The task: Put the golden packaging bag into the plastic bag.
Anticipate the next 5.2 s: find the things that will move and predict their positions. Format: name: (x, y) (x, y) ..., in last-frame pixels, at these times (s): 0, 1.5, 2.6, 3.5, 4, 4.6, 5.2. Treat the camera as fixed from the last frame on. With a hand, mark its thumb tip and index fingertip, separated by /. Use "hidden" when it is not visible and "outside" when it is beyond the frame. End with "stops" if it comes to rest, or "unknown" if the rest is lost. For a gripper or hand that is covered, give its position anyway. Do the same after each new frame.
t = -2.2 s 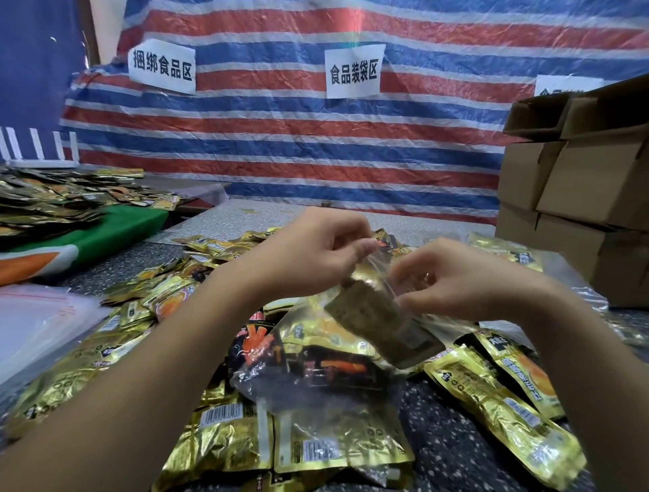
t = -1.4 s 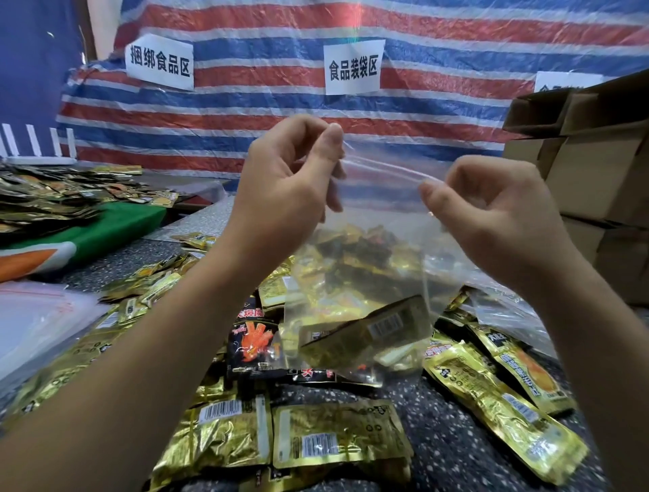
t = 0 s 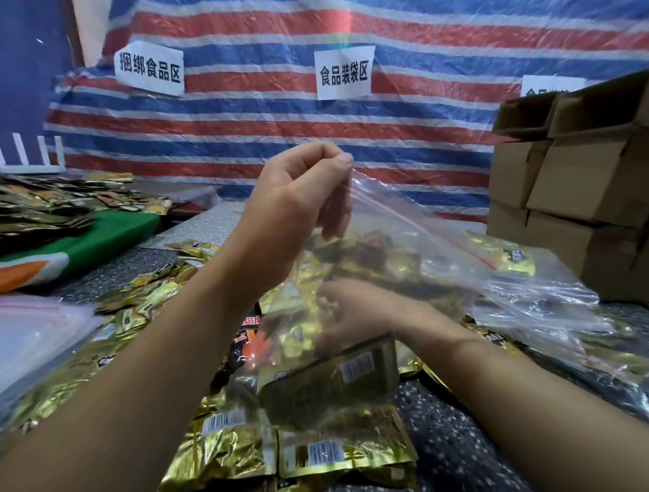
clear zip plastic bag: (360, 294) (350, 298) (350, 306) (351, 310) (344, 317) (341, 313) (355, 328)
golden snack packet with orange picture: hidden hidden (381, 265) (459, 151) (408, 210) (412, 255) (396, 314)
left hand: (348, 162)/(346, 187) (353, 171)/(347, 199) (353, 186)/(347, 212) (358, 216)/(354, 227) (345, 208)/(350, 218) (364, 200)/(350, 218) (388, 214)/(372, 230)
right hand: (313, 341)/(319, 307) (325, 302)/(352, 305) (376, 241)/(371, 242) (459, 151)/(475, 136) (413, 206)/(407, 178) (421, 252)/(395, 222) (378, 288)/(398, 299)

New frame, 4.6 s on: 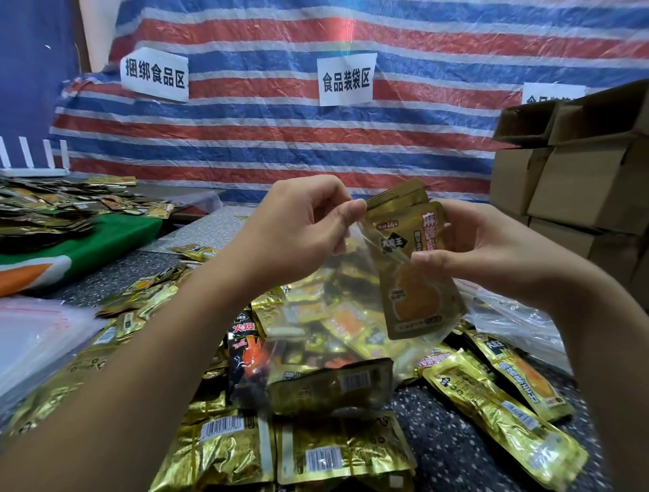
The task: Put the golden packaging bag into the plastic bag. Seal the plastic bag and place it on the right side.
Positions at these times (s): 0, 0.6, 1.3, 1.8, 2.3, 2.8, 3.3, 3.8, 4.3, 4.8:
clear zip plastic bag: (340, 320) (354, 334) (372, 306) (385, 316) (388, 322) stops
golden snack packet: (331, 387) (333, 393) (364, 390) hidden hidden hidden hidden hidden hidden hidden
golden snack packet with orange picture: (411, 262) (395, 321) (366, 356) (379, 368) (383, 371) stops
left hand: (363, 207)/(349, 225) (387, 221)/(371, 236) (353, 198)/(350, 204) (361, 228)/(371, 240) (379, 233)/(390, 240) (380, 232)/(394, 240) (379, 230)/(389, 241) (374, 227)/(384, 235) (386, 229)/(390, 239) (386, 226)/(393, 233)
right hand: (419, 259)/(394, 229) (376, 295)/(397, 305) (396, 238)/(402, 245) (397, 232)/(395, 214) (379, 238)/(384, 247) (380, 234)/(386, 246) (379, 229)/(382, 246) (382, 230)/(381, 241) (384, 229)/(390, 245) (384, 230)/(390, 245)

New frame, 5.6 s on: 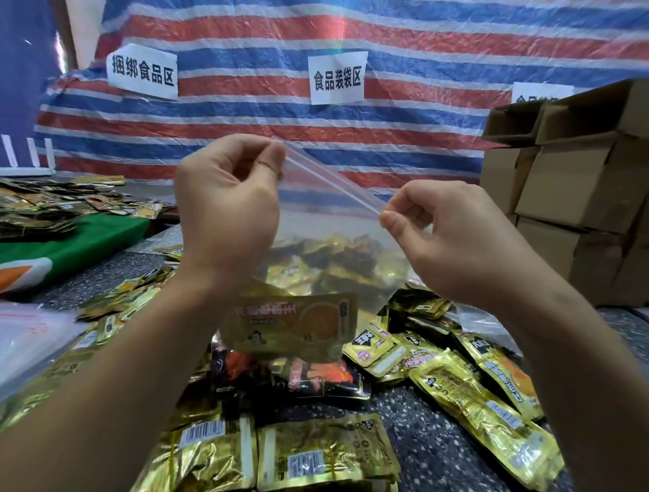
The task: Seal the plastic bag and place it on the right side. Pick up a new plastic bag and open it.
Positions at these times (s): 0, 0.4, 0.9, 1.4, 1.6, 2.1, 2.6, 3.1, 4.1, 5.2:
clear zip plastic bag: (314, 259) (302, 246) (310, 255) (336, 309) (393, 231) (460, 258) (456, 233) (441, 235) (425, 237) (425, 237)
golden snack packet with orange picture: (289, 323) (270, 315) (287, 325) (318, 362) (357, 256) (451, 247) (431, 244) hidden hidden hidden
left hand: (278, 139)/(288, 145) (243, 123)/(251, 132) (264, 136)/(276, 152) (344, 189)/(348, 195) (317, 172)/(318, 167) (343, 198)/(342, 187) (347, 207)/(348, 199) (355, 214)/(360, 215) (361, 246)/(350, 279) (15, 318)/(9, 323)
right hand: (378, 211)/(383, 228) (387, 214)/(390, 229) (382, 207)/(382, 220) (336, 306)/(319, 313) (394, 228)/(383, 228) (453, 267)/(431, 270) (433, 231)/(419, 249) (417, 226)/(415, 242) (396, 213)/(411, 230) (342, 230)/(372, 252)

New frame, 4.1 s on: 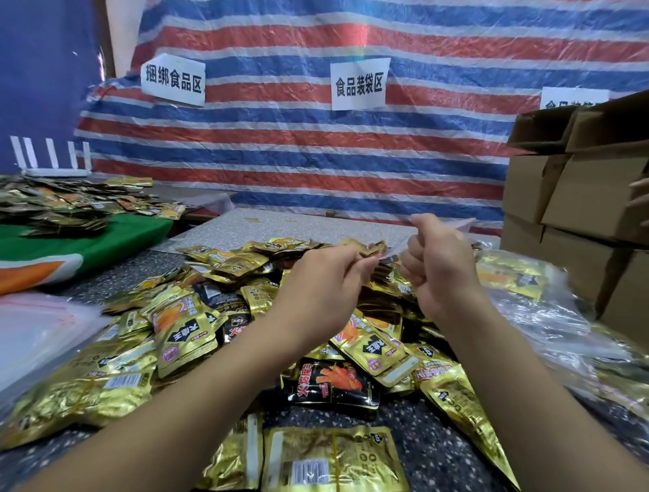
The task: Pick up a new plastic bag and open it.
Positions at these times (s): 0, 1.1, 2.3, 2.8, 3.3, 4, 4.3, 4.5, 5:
clear zip plastic bag: hidden outside (397, 278) (472, 215) (428, 251) (407, 296) (403, 296) (391, 271) (408, 281)
left hand: (374, 253)/(362, 285) (50, 308)/(44, 312) (367, 230)/(390, 221) (360, 223)/(359, 248) (374, 269)/(351, 283) (380, 282)/(359, 296) (373, 270)/(375, 290) (334, 242)/(349, 265) (400, 282)/(373, 282)
right hand: (411, 221)/(426, 238) (355, 236)/(385, 260) (407, 209)/(386, 220) (385, 223)/(381, 230) (353, 262)/(355, 266) (371, 276)/(359, 283) (369, 269)/(368, 274) (407, 232)/(413, 235) (405, 230)/(407, 240)

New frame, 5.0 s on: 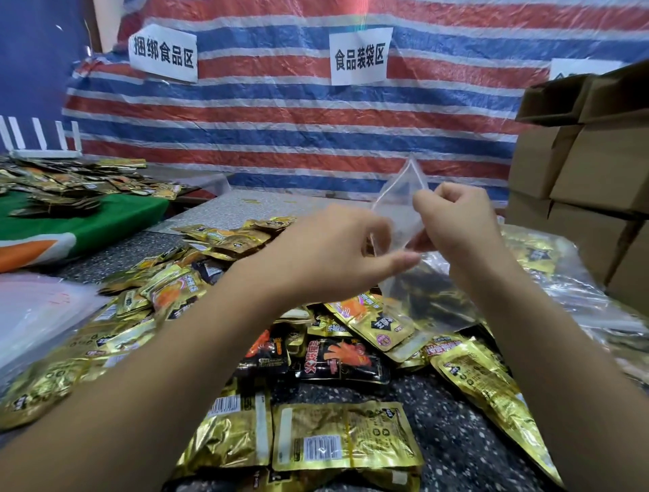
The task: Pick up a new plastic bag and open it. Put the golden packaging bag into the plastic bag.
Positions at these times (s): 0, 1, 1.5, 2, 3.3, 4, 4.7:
clear zip plastic bag: (421, 254) hidden hidden (420, 334) (373, 335) (361, 330) (366, 333)
banded golden snack packets with barcode: (346, 436) (346, 436) hidden hidden (404, 204) (411, 223) (417, 233)

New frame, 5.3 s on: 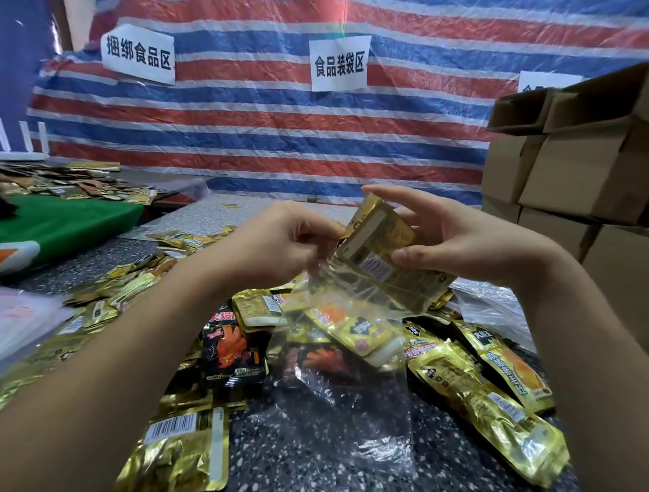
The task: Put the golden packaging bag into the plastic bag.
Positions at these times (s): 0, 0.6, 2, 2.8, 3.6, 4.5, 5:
clear zip plastic bag: (345, 360) (344, 332) (298, 330) (331, 315) (341, 261) (335, 241) (327, 245)
banded golden snack packets with barcode: (393, 254) (396, 246) (359, 275) (360, 277) (334, 286) (305, 304) (308, 305)
left hand: (315, 245)/(364, 249) (329, 220)/(336, 233) (324, 196)/(336, 208) (351, 225)/(350, 244) (326, 178)/(328, 206) (323, 156)/(324, 177) (318, 162)/(329, 179)
right hand: (397, 259)/(365, 195) (401, 242)/(390, 226) (347, 255)/(356, 238) (347, 238)/(361, 259) (389, 221)/(375, 235) (424, 169)/(393, 190) (335, 322)/(352, 306)

